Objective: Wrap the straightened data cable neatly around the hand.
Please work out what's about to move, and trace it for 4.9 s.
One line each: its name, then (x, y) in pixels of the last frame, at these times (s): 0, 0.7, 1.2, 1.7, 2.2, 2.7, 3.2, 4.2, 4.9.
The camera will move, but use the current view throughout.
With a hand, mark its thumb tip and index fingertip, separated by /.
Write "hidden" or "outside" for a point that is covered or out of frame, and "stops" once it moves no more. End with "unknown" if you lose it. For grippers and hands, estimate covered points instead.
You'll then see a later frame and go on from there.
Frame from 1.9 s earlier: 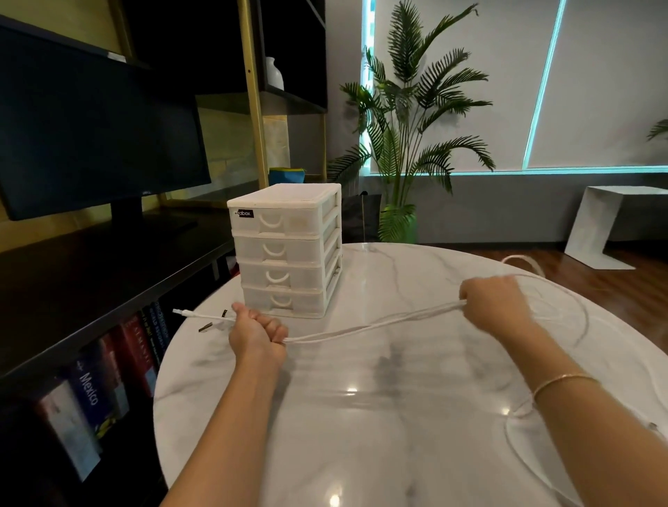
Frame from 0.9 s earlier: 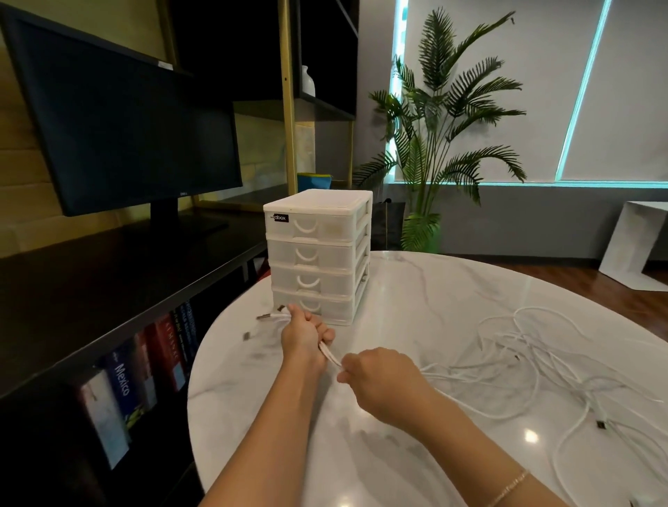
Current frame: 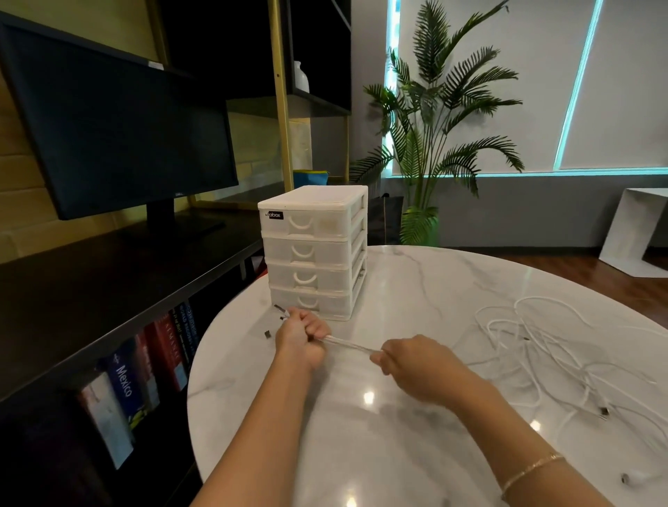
bundle of white data cables: (367, 350) (347, 380) (389, 340) (398, 347) (449, 352) (476, 322) (479, 336) (388, 335) (423, 316)
left hand: (298, 305)/(305, 317) (306, 299)/(317, 316) (304, 293)/(320, 306) (400, 282)/(400, 299) (406, 320)/(382, 356) (365, 304)/(356, 335) (354, 297)/(347, 330) (372, 299)/(360, 331) (381, 302)/(362, 326)
right hand: (366, 349)/(385, 370) (342, 384)/(360, 418) (400, 338)/(415, 364) (399, 341)/(405, 363) (458, 371)/(456, 356) (564, 296)/(566, 295) (585, 261)/(626, 236) (386, 332)/(405, 352) (438, 310)/(434, 333)

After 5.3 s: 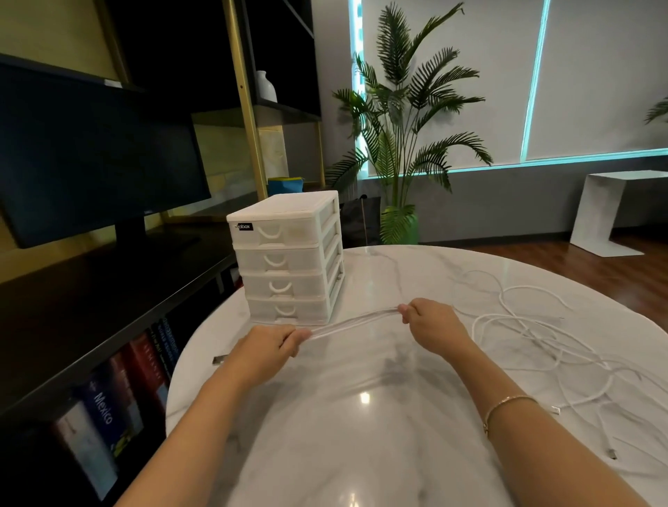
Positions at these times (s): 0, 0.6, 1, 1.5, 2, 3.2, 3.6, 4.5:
bundle of white data cables: (381, 314) (358, 331) (354, 330) (376, 335) (361, 324) (406, 308) (373, 322) (402, 326)
left hand: (306, 325)/(296, 352) (279, 345)/(270, 367) (329, 328)/(324, 313) (366, 308)/(357, 339) (349, 294)/(344, 332) (348, 299)/(338, 333) (352, 297)/(347, 335) (348, 299)/(339, 335)
right hand: (402, 300)/(406, 320) (378, 321)/(390, 340) (364, 321)/(378, 338) (378, 331)/(382, 348) (361, 305)/(384, 339) (454, 265)/(478, 286) (382, 319)/(374, 317) (446, 305)/(436, 282)

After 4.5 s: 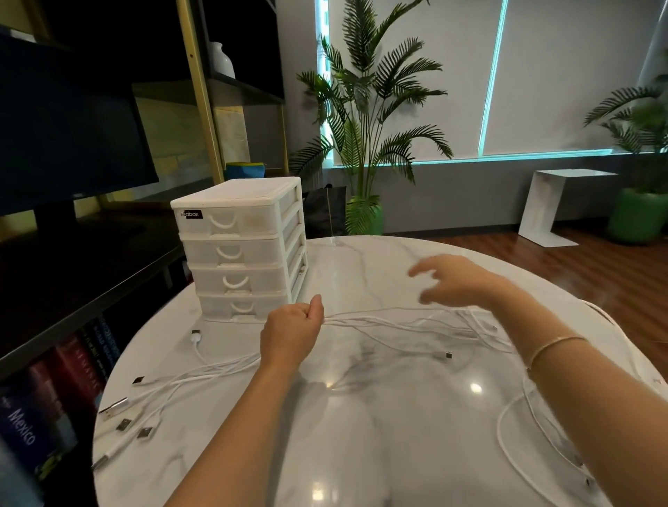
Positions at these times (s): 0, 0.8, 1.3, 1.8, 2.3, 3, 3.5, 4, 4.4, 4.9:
bundle of white data cables: (371, 321) (377, 307) (366, 305) (367, 308) (385, 314) (385, 330) stops
left hand: (314, 293)/(303, 333) (316, 294)/(303, 333) (306, 293)/(296, 332) (295, 297)/(293, 334) (307, 308)/(300, 333) stops
right hand: (415, 299)/(405, 275) (480, 283)/(485, 285) (515, 237)/(546, 246) (595, 210)/(633, 232) (591, 120)/(627, 147) (612, 226)/(636, 259) (583, 208)/(589, 244) (597, 220)/(600, 242) (618, 273)/(633, 271) (666, 265)/outside

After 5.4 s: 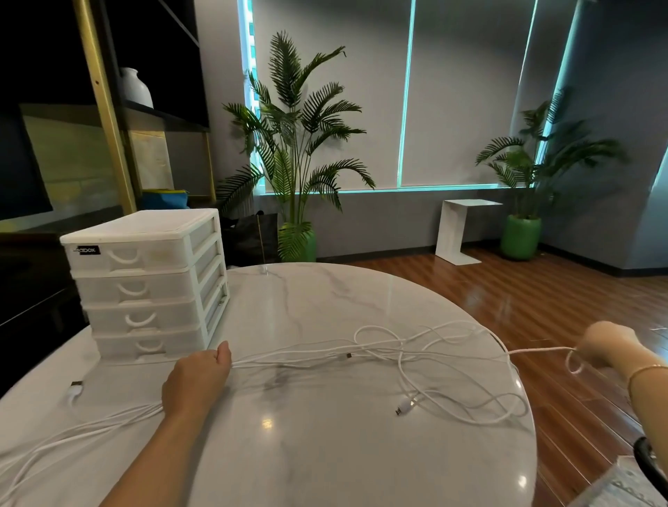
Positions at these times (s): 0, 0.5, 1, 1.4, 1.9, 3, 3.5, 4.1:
right hand: (565, 355)/(585, 356) (518, 377)/(515, 373) (541, 385)/(538, 397) (553, 436)/(556, 442) (545, 482)/(553, 486) (527, 469)/(521, 468) unknown

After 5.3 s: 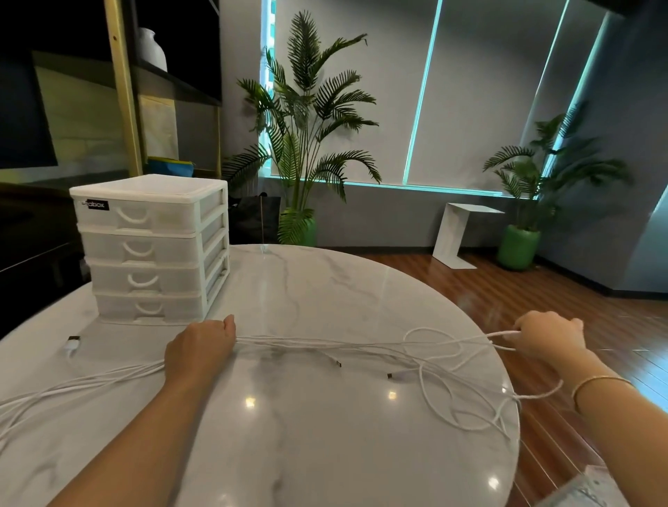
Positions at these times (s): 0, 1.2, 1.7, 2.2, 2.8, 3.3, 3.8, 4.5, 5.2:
right hand: (504, 330)/(517, 339) (559, 385)/(540, 368) (457, 388)/(443, 373) (504, 348)/(517, 343) (557, 364)/(576, 383) (544, 386)/(576, 405) (539, 421)/(551, 432) (533, 444)/(538, 457) (540, 362)/(542, 369)

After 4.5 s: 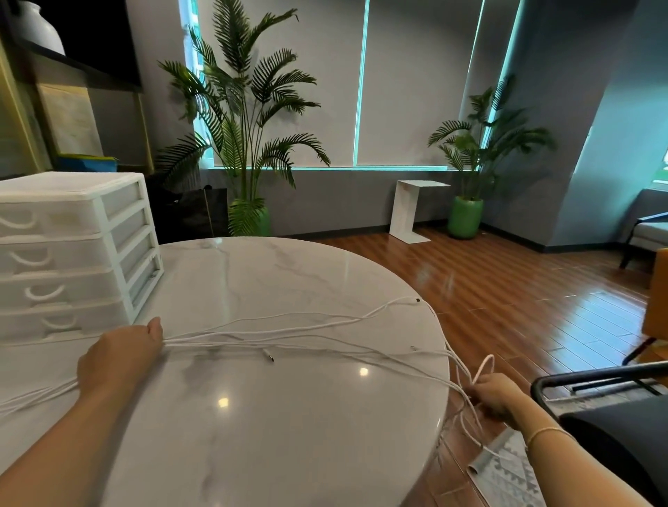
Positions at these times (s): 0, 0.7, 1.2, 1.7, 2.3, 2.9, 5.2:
right hand: (467, 392)/(471, 403) (467, 318)/(469, 323) (487, 334)/(486, 332) (453, 363)/(442, 359) (506, 392)/(505, 401) (492, 212)/(480, 224) (399, 273)/(401, 260)

